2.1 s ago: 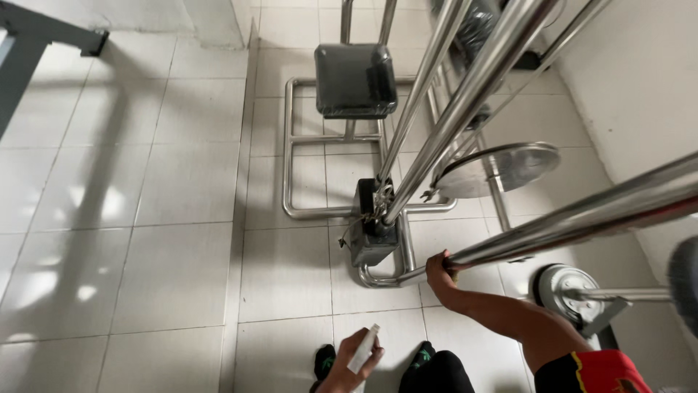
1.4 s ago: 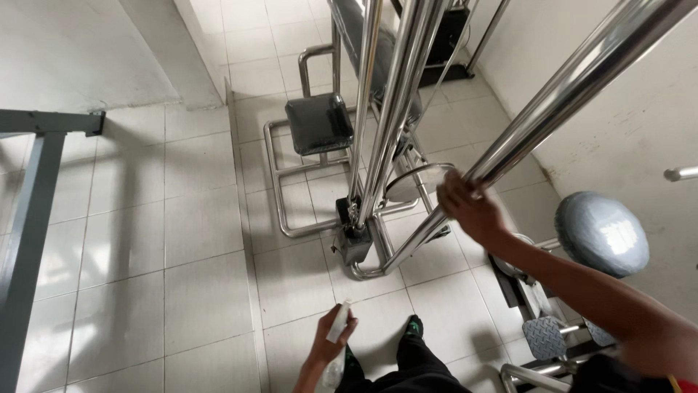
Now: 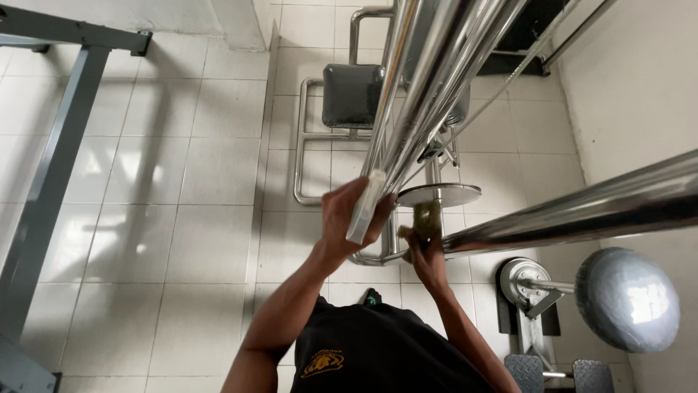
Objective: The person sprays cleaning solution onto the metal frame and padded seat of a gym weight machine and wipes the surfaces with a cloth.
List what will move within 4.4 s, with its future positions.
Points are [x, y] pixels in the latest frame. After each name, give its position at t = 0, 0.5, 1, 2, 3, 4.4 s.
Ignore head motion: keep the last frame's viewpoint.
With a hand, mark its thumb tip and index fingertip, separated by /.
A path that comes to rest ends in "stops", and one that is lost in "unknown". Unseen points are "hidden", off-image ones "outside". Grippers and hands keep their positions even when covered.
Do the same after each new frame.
white spray bottle: [365, 209] [322, 237] [296, 221] [294, 222] [291, 222] [309, 280]
olive green cloth: [425, 222] [442, 55] [376, 199] [434, 150] [434, 122] [377, 200]
left hand: [391, 197]/[381, 200] [345, 233]/[339, 231] [319, 219]/[310, 217] [315, 223]/[308, 220] [312, 227]/[306, 223] [331, 275]/[327, 271]
right hand: [408, 236]/[420, 221] [397, 89]/[479, 57] [365, 189]/[367, 194] [430, 119]/[434, 129] [448, 109]/[444, 119] [366, 193]/[367, 195]

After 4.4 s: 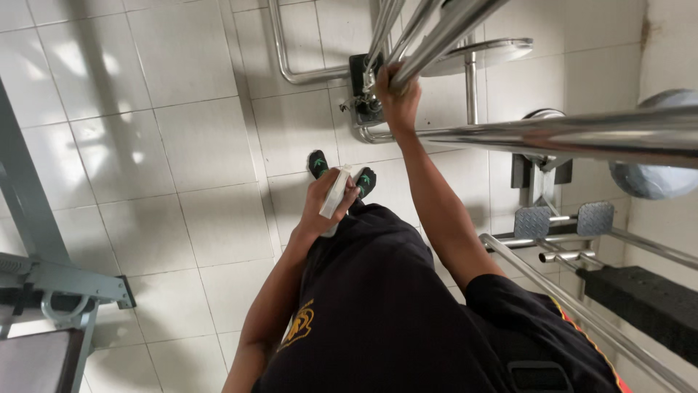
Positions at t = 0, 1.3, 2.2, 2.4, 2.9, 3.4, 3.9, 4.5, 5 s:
white spray bottle: [334, 199] [284, 199] [265, 152] [287, 139] [321, 109] [318, 85] [308, 35] outside outside
olive green cloth: [397, 79] [364, 121] [404, 88] [425, 61] [395, 76] [389, 75] [365, 98] [324, 38] outside
left hand: [357, 189]/[352, 186] [303, 187]/[298, 187] [288, 147]/[284, 146] [310, 137]/[306, 132] [348, 109]/[345, 102] [345, 88]/[344, 81] [336, 46]/[336, 40] outside outside
right hand: [382, 71]/[384, 73] [353, 120]/[362, 115] [385, 100]/[427, 79] [393, 91]/[444, 55] [394, 70]/[403, 57] [398, 55]/[422, 43] [378, 83]/[397, 79] [322, 36]/[370, 36] outside

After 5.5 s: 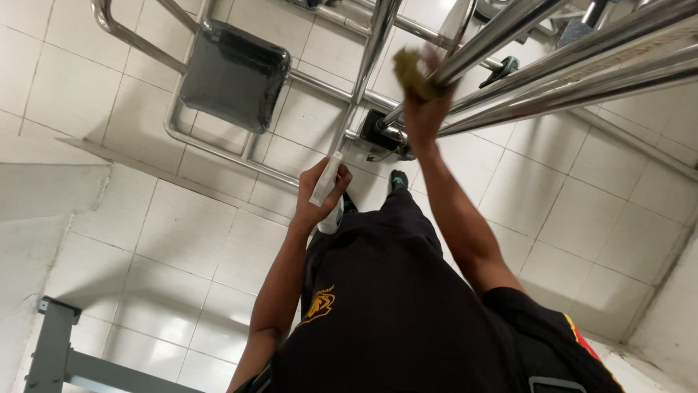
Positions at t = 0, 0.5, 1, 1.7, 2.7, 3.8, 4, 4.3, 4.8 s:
white spray bottle: [327, 189] [351, 189] [350, 198] [355, 192] [349, 179] [361, 186] [360, 189] [368, 186] [369, 173]
olive green cloth: [417, 72] [426, 72] [442, 50] [382, 119] outside [401, 87] [387, 113] [401, 91] [431, 34]
left hand: [350, 177]/[344, 177] [372, 175]/[367, 175] [368, 181]/[363, 180] [369, 178]/[365, 178] [367, 162]/[362, 160] [381, 173]/[375, 170] [379, 175]/[374, 173] [387, 174]/[381, 171] [390, 157]/[385, 154]
right hand: [410, 76]/[442, 52] [427, 76]/[430, 82] [442, 50]/[449, 44] [380, 120]/[383, 108] outside [409, 72]/[409, 63] [390, 98]/[390, 91] [409, 64]/[411, 55] [442, 18]/[449, 2]

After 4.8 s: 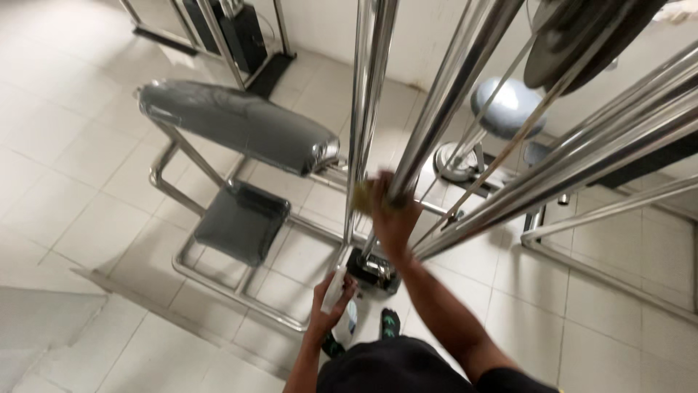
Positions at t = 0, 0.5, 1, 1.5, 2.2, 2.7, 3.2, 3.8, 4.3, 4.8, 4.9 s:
white spray bottle: [336, 299] [316, 276] [321, 267] [329, 289] [333, 290] [331, 290] [379, 306] [377, 313] [396, 315] [388, 342] [386, 344]
olive green cloth: [369, 194] [366, 200] [383, 150] [362, 230] [377, 176] [394, 320] [528, 173] [403, 262] [466, 221] [404, 280] [415, 294]
left hand: [354, 285]/[351, 282] [338, 256]/[339, 249] [340, 250]/[338, 245] [347, 273]/[347, 270] [353, 277]/[352, 275] [353, 286]/[353, 282] [402, 302]/[398, 300] [398, 305]/[394, 301] [414, 304]/[409, 300] [405, 327]/[399, 324] [403, 329]/[397, 327]
right hand: [374, 185]/[379, 177] [367, 186]/[374, 173] [395, 121]/[404, 116] [360, 217]/[370, 205] [386, 149]/[394, 146] [394, 299]/[397, 289] [522, 138]/[556, 119] [399, 249]/[402, 244] [464, 181]/[473, 181] [397, 270]/[397, 264] [401, 281]/[404, 276]

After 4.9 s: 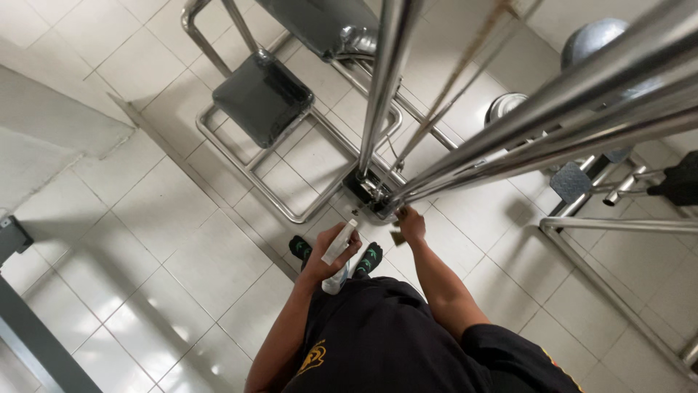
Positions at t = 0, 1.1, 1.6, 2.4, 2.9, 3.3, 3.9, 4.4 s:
white spray bottle: [338, 251] [256, 201] [260, 175] [340, 45] [329, 59] [313, 46] stops
olive green cloth: [399, 227] [387, 107] [358, 174] [348, 149] outside [409, 24] outside [380, 86]
left hand: [360, 244]/[356, 241] [277, 205]/[277, 202] [281, 181]/[279, 178] [361, 56]/[357, 40] [343, 71]/[346, 63] [331, 58]/[327, 54] [327, 64]/[328, 57] [325, 60]/[326, 54]
right hand: [390, 210]/[396, 207] [406, 79]/[416, 86] [364, 158]/[373, 160] [367, 128]/[354, 133] outside/[463, 4] outside/[455, 34] outside [377, 66]/[403, 86]

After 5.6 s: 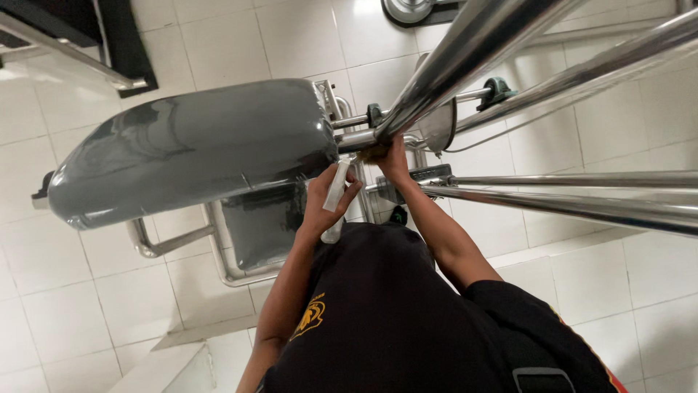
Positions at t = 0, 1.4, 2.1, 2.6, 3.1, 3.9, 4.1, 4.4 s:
white spray bottle: [336, 194] [329, 194] [331, 192] [331, 190] [331, 189] [343, 180] [348, 181] [322, 193]
olive green cloth: [376, 152] [401, 171] [444, 94] [449, 94] [517, 22] [477, 55] [470, 66] [397, 129]
left hand: [360, 184]/[352, 181] [350, 183]/[342, 181] [353, 182]/[345, 179] [352, 183]/[344, 179] [354, 180]/[347, 175] [366, 173]/[359, 168] [373, 174]/[367, 169] [343, 182]/[335, 178]
right hand: [368, 156]/[396, 121] [401, 152]/[411, 148] [429, 118]/[488, 93] [463, 103]/[509, 63] outside [462, 26]/[534, 0] [443, 30]/[547, 19] [381, 117]/[408, 108]

